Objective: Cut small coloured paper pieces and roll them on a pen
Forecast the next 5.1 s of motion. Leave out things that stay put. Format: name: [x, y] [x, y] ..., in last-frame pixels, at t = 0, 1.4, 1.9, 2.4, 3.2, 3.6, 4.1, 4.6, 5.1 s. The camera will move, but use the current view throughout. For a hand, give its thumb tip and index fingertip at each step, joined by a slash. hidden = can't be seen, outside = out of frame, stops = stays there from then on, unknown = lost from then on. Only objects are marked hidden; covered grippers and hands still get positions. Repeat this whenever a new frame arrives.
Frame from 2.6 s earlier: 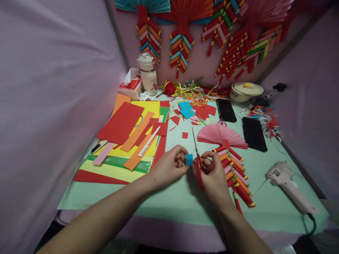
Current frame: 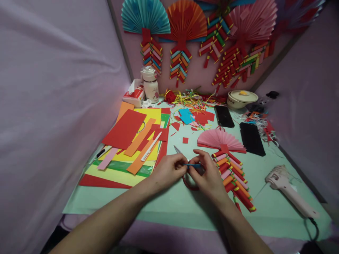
red-handled scissors: [187, 164] [187, 164] [187, 164] [187, 164] [187, 164] [187, 164] [187, 164] [185, 163] [196, 169]
blue paper strip: [194, 166] [193, 167] [193, 166] [193, 166] [196, 167] [195, 167] [195, 168] [176, 140] [171, 137]
left hand: [187, 168]/[188, 167] [192, 164]/[188, 164] [193, 163]/[188, 164] [193, 164]/[189, 165] [193, 166]/[190, 165] [192, 168]/[190, 167] [192, 170]/[190, 169] [174, 142]/[171, 145] [170, 140]/[168, 142]
right hand: [190, 166]/[193, 152] [193, 167]/[197, 156] [195, 165]/[199, 156] [194, 167]/[199, 157] [193, 165]/[200, 156] [191, 167]/[198, 156] [191, 167]/[198, 157] [193, 176]/[193, 172] [190, 187]/[190, 176]

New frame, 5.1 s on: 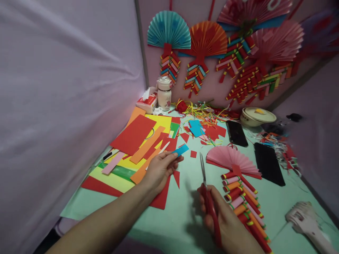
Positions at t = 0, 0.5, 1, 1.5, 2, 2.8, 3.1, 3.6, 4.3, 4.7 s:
red-handled scissors: [206, 192] [198, 194] [196, 194] [196, 193] [196, 193] [197, 194] [199, 193] [218, 184] [225, 182] [224, 181]
blue paper strip: [181, 150] [187, 160] [189, 164] [191, 168] [192, 168] [191, 169] [187, 169] [198, 193] [202, 187] [200, 185]
left hand: [179, 154]/[177, 155] [185, 160]/[180, 164] [189, 163]/[182, 168] [191, 167]/[184, 171] [191, 167]/[185, 171] [191, 168]/[185, 171] [191, 167]/[185, 171] [194, 195]/[195, 196] [202, 191]/[199, 189] [202, 188]/[198, 189]
right hand: [197, 213]/[198, 197] [193, 216]/[196, 214] [189, 210]/[197, 213] [190, 208]/[196, 214] [190, 208]/[196, 213] [191, 211]/[198, 214] [191, 209]/[199, 214] [201, 195]/[205, 189] [202, 190]/[210, 188] [202, 186]/[208, 187]

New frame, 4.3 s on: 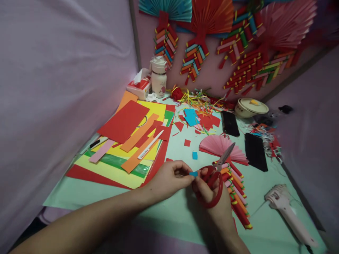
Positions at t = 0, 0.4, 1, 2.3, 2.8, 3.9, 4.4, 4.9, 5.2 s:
red-handled scissors: [217, 169] [216, 168] [190, 183] [189, 180] [189, 180] [189, 181] [190, 181] [196, 178] [198, 174]
blue paper strip: [194, 174] [193, 172] [177, 151] [180, 158] [180, 157] [181, 159] [181, 159] [181, 158] [179, 152]
left hand: [194, 178]/[191, 176] [194, 175]/[190, 176] [181, 151]/[174, 154] [182, 158]/[177, 159] [181, 156]/[176, 159] [181, 160]/[176, 161] [181, 160]/[177, 161] [183, 158]/[176, 160] [181, 152]/[175, 155]
right hand: [194, 177]/[202, 174] [194, 173]/[200, 174] [183, 198]/[187, 199] [182, 196]/[187, 200] [181, 197]/[185, 199] [182, 195]/[186, 199] [184, 193]/[190, 201] [187, 184]/[192, 195] [188, 181]/[195, 187]

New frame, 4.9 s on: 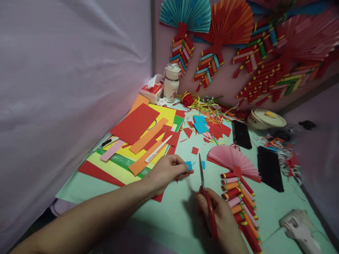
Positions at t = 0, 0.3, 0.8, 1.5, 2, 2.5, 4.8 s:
red-handled scissors: [203, 189] [205, 185] [200, 177] [186, 146] [190, 150] stops
blue paper strip: [189, 166] [187, 159] [182, 150] [180, 145] [182, 149] [181, 148] [225, 188]
left hand: [191, 166]/[184, 167] [190, 160]/[184, 163] [183, 151]/[179, 152] [180, 148]/[178, 147] [182, 150]/[180, 150] [180, 150]/[180, 149] [219, 186]/[209, 183]
right hand: [193, 194]/[198, 207] [195, 191]/[201, 199] [201, 193]/[202, 179] [190, 159]/[189, 157] [261, 157]/[290, 160] [255, 156]/[283, 157] [225, 199]/[223, 178]

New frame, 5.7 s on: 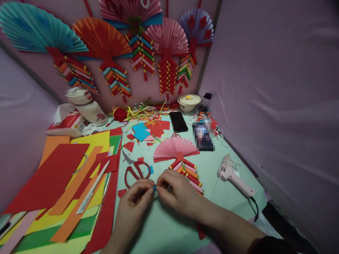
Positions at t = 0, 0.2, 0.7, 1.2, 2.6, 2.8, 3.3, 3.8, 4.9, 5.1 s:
red-handled scissors: [134, 167] [134, 167] [134, 167] [134, 167] [134, 167] [134, 167] [134, 167] [131, 170] [130, 150] [130, 146]
blue paper strip: [155, 188] [156, 189] [154, 189] [155, 189] [155, 185] [154, 187] [153, 190] [117, 241] [123, 178] [126, 180]
left hand: [154, 189]/[153, 191] [155, 188]/[154, 190] [158, 196]/[155, 184] [158, 195]/[154, 182] [155, 190]/[154, 190] [155, 190]/[155, 192] [152, 189]/[152, 192] [120, 236]/[121, 233] [126, 175]/[121, 177] [130, 181]/[125, 180]
right hand: [158, 189]/[159, 192] [160, 188]/[161, 192] [156, 187]/[160, 191] [157, 187]/[160, 190] [156, 184]/[161, 187] [155, 186]/[160, 189] [154, 187]/[159, 192] [138, 183]/[141, 179] unknown

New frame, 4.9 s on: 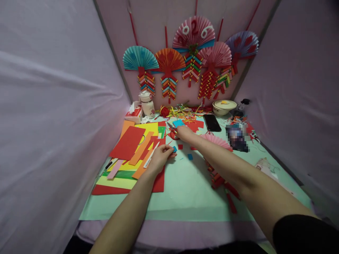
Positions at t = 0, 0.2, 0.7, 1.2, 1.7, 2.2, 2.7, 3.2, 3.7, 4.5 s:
blue paper strip: [174, 150] [177, 151] [187, 158] [189, 158] [188, 158] [175, 150] [177, 151] [177, 152] [183, 162] [184, 164]
small blue paper square: [190, 157] [190, 157] hidden hidden hidden [190, 157] [190, 157] [193, 156] [191, 163] [187, 165]
left hand: [177, 147]/[172, 149] [181, 151]/[175, 151] [189, 163]/[185, 156] [189, 162]/[188, 160] [186, 159]/[185, 160] [178, 150]/[174, 151] [180, 152]/[174, 152] [180, 153]/[175, 153] [180, 163]/[182, 163] [182, 164]/[184, 165]

